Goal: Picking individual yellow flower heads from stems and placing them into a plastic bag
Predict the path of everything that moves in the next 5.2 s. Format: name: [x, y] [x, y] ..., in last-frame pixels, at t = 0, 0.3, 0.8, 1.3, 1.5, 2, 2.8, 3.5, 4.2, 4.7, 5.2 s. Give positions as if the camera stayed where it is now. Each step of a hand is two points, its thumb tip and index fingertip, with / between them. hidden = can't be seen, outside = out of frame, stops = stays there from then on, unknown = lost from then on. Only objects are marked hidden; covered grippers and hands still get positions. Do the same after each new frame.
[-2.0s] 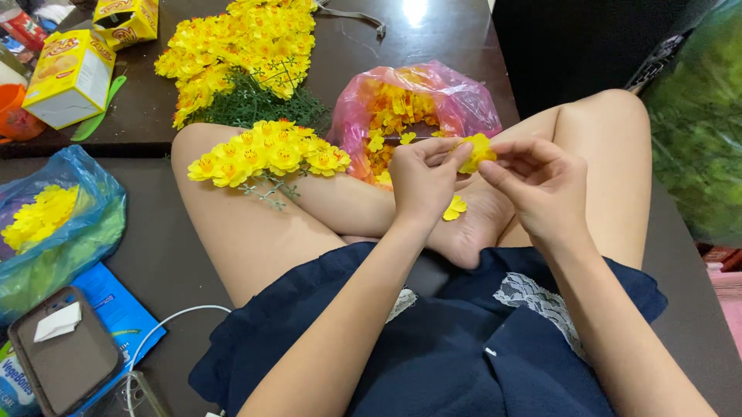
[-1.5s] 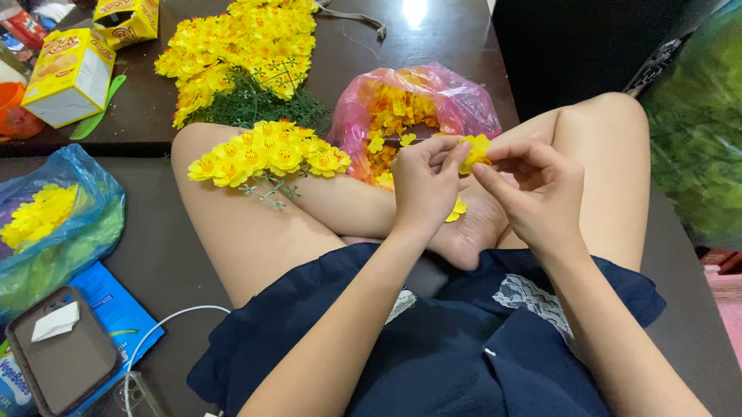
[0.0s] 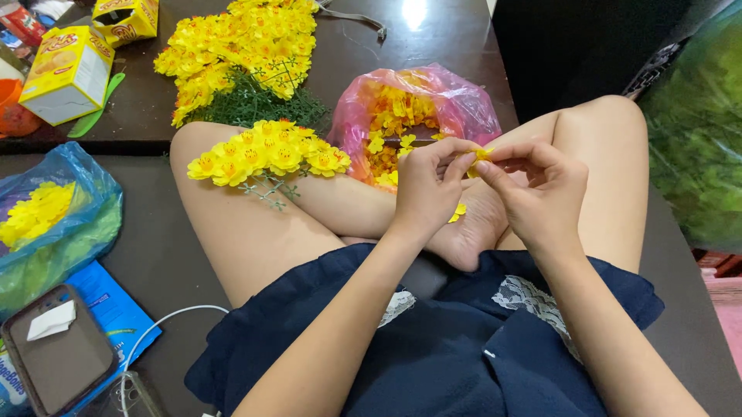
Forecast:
yellow fabric flower head: [479, 158] [476, 158] [480, 158] [497, 152] [502, 153] [499, 162] [489, 161] [488, 161] [488, 166] [548, 166] [512, 157]
yellow fabric petal layer: [458, 212] [458, 212] [458, 212] [458, 212] [454, 210] [451, 181] [456, 185] [454, 180] [448, 181] [451, 174] [470, 175]
left hand: [468, 153]/[480, 148] [462, 152]/[477, 145] [471, 153]/[474, 151] [451, 154]/[454, 147] [452, 197]/[439, 189] [439, 180]/[441, 164] [468, 169]/[452, 178] [454, 176]/[449, 177] [462, 185]/[461, 182] [440, 179]/[440, 178] [464, 183]/[459, 175]
right hand: [472, 166]/[491, 153] [459, 168]/[481, 149] [470, 167]/[489, 153] [485, 154]/[486, 136] [507, 150]/[492, 128] [487, 159]/[486, 149] [479, 154]/[482, 147] [474, 157]/[479, 148] [467, 178]/[483, 154] [525, 181]/[533, 165] [469, 166]/[496, 139]

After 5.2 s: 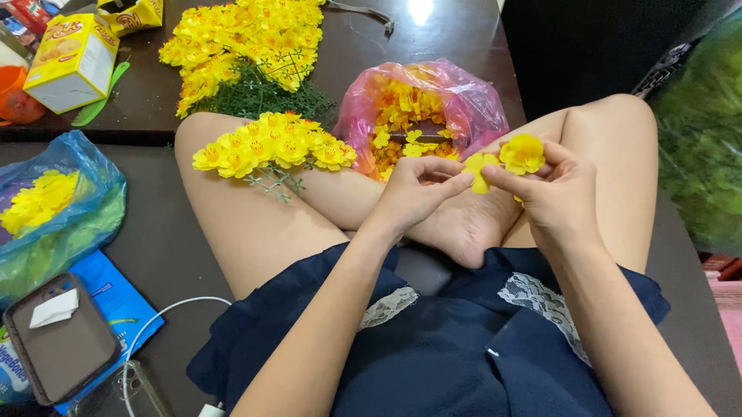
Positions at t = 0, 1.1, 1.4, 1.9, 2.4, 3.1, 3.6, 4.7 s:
yellow fabric flower head: [522, 154] [508, 153] [486, 154] [453, 176] [457, 174] [466, 170] [466, 168] [463, 162]
yellow fabric petal layer: [479, 171] [451, 170] [439, 164] [445, 156] [457, 158] hidden hidden hidden
left hand: [471, 180]/[466, 171] [443, 156]/[439, 156] [437, 153]/[436, 156] [441, 148]/[442, 145] [448, 154]/[449, 147] [457, 161]/[462, 154] [457, 165]/[458, 155] [317, 166]/[317, 168]
right hand: [478, 162]/[505, 135] [477, 154]/[495, 142] [479, 152]/[472, 142] [444, 187]/[450, 147] [447, 183]/[457, 169] [461, 180]/[470, 165] [465, 183]/[479, 173] [457, 166]/[467, 141]

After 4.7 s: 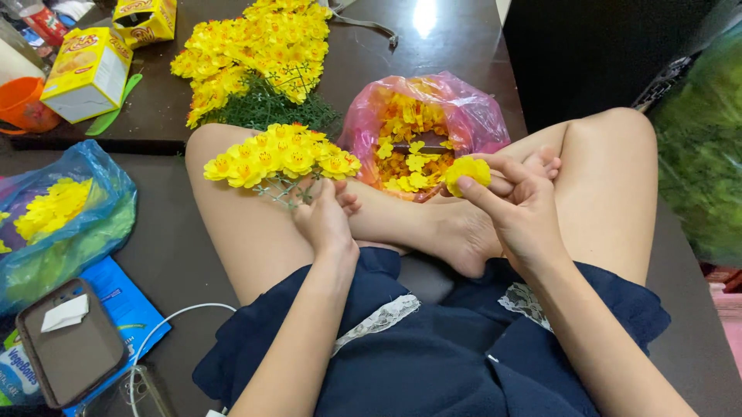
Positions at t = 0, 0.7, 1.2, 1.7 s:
yellow fabric flower head: [466, 175] [384, 180] [371, 194] [370, 193]
green sprig with yellow flowers: [281, 160] [319, 162] [325, 169] [326, 171]
left hand: [324, 176]/[323, 179] [354, 168]/[355, 181] [360, 184]/[365, 186] [360, 201]/[367, 194]
right hand: [461, 178]/[470, 155] [378, 175]/[380, 172] [371, 192]/[382, 188] [372, 193]/[382, 188]

